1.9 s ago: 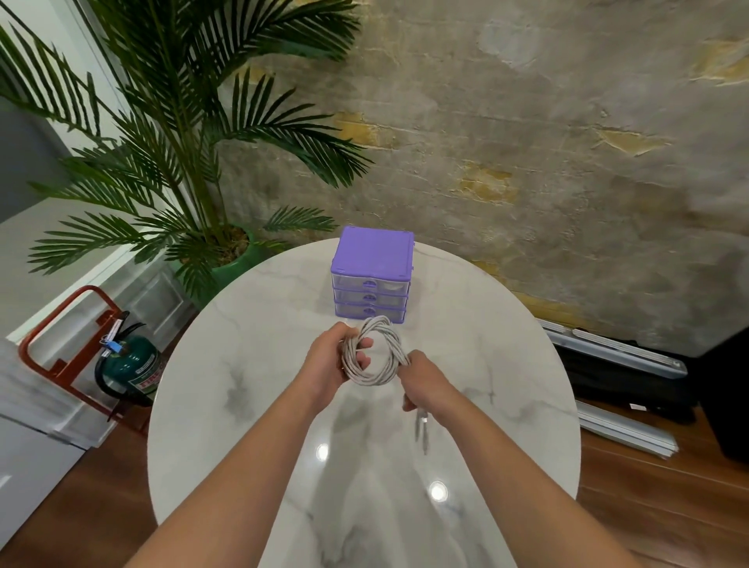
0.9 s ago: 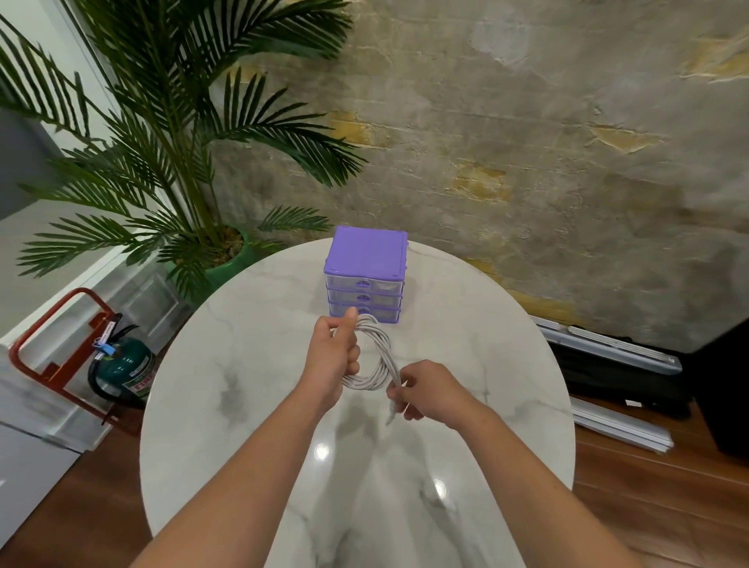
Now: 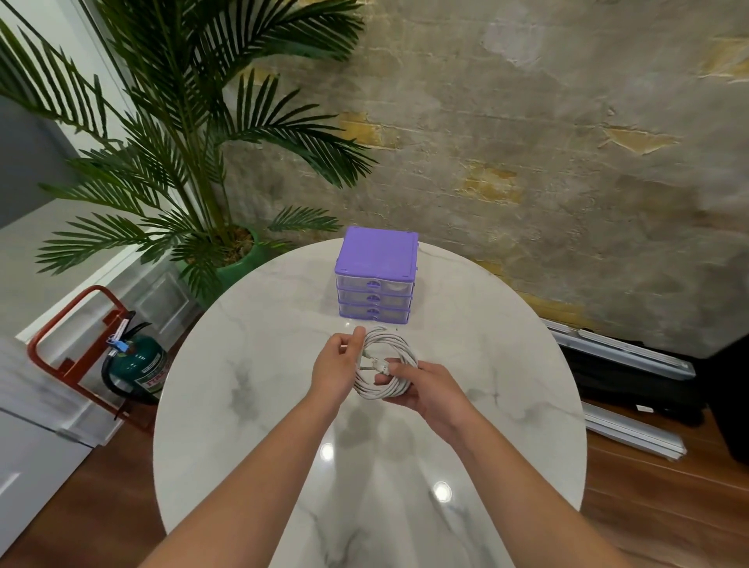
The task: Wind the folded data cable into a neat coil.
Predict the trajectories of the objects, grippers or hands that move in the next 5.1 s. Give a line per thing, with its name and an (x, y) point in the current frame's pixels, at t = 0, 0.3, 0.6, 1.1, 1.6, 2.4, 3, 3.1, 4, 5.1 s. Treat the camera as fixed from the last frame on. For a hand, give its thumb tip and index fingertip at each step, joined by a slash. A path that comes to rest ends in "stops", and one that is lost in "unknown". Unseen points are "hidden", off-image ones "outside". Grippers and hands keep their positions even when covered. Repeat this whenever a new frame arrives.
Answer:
coiled white data cable: (384, 363) (393, 360) (393, 368) (396, 364) (402, 360) (403, 366) (403, 363) (403, 362) (400, 367) (393, 348)
left hand: (359, 326)/(361, 345) (386, 352)/(381, 359) (386, 355)/(380, 357) (387, 351)/(386, 361) (391, 344)/(397, 353) (393, 354)/(399, 359) (395, 348)/(403, 355) (394, 342)/(404, 354) (377, 336)/(386, 360) (370, 337)/(385, 352)
right hand: (390, 368)/(381, 366) (402, 361)/(391, 360) (401, 375)/(393, 381) (409, 370)/(395, 372) (416, 365)/(404, 359) (416, 367)/(406, 367) (414, 369)/(402, 366) (413, 368)/(400, 364) (390, 376)/(386, 377) (388, 366)/(387, 371)

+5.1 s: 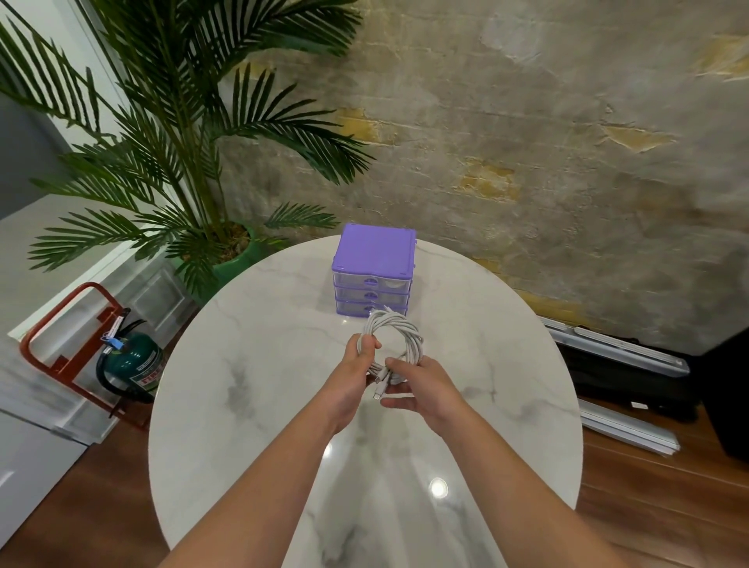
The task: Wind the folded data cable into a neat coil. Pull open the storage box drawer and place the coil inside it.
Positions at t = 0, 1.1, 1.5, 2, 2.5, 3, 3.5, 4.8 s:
coiled white data cable: (391, 345) (398, 392) (370, 397) (347, 400) stops
clear plastic drawer with purple handle: (369, 308) (369, 308) (369, 308) (369, 308) (369, 308) (369, 308) (369, 308) (366, 326)
left hand: (368, 334)/(382, 350) (380, 383)/(390, 384) (349, 387)/(348, 384) (329, 392)/(327, 390) (328, 391)/(326, 384) (330, 394)/(329, 389) (342, 281)/(338, 290) (351, 269)/(346, 275)
right hand: (386, 364)/(384, 369) (410, 390)/(411, 372) (384, 392)/(386, 374) (376, 404)/(359, 394) (375, 407)/(373, 394) (382, 399)/(375, 390) (382, 334)/(373, 328) (390, 348)/(386, 355)

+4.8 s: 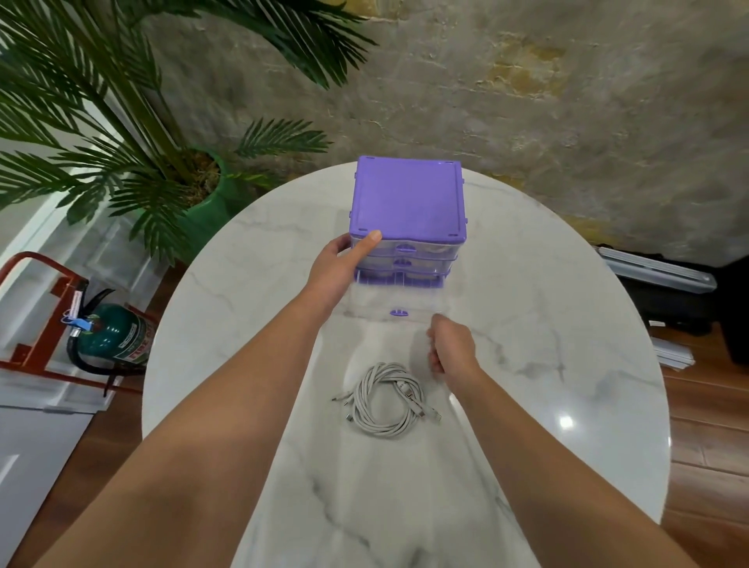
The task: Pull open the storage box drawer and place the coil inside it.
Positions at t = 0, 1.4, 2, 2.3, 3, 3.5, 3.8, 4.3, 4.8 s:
coiled white data cable: (385, 401) (385, 401) (389, 407) (391, 396) (409, 299) (405, 304) (405, 305) (399, 306) (395, 304)
clear plastic drawer with purple handle: (399, 300) (398, 324) stops
left hand: (379, 230)/(366, 233) (348, 316)/(339, 306) (377, 409)/(364, 380) (378, 407)/(372, 378) (406, 317)/(384, 283) (393, 322)/(378, 289) (391, 324)/(378, 283) (371, 326)/(350, 305) (370, 327)/(351, 300)
right hand: (433, 325)/(429, 334) (434, 377)/(427, 384) (417, 411)/(416, 396) (421, 397)/(424, 375) (439, 300)/(436, 285) (433, 309)/(433, 297) (441, 320)/(427, 304) (433, 328)/(426, 319) (396, 322)/(391, 317)

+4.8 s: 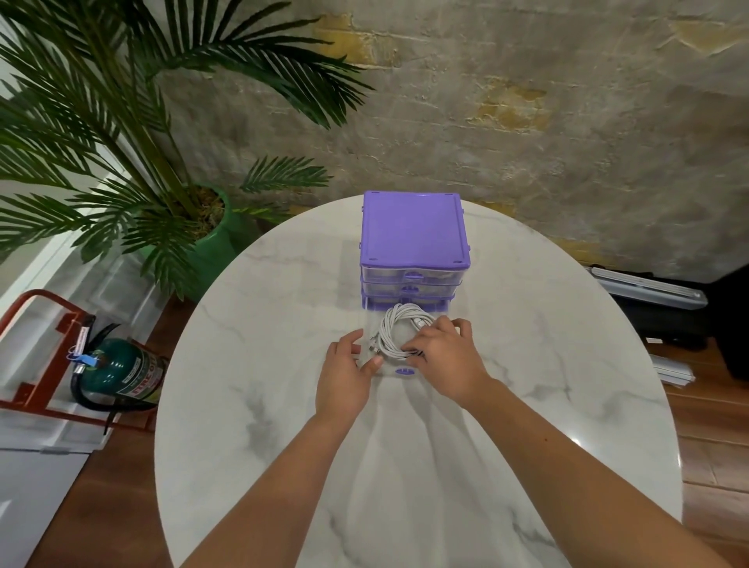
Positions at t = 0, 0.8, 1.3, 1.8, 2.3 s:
clear plastic drawer with purple handle: (404, 350) (404, 350) (409, 335) (408, 305) (407, 302)
left hand: (380, 355)/(360, 329) (388, 285)/(355, 283) (395, 251)/(390, 251) (400, 247)/(390, 252) (402, 248)/(386, 251)
right hand: (406, 350)/(399, 344) (413, 378)/(419, 342) (421, 352)/(458, 320) (419, 308)/(439, 296) (440, 303)/(440, 296)

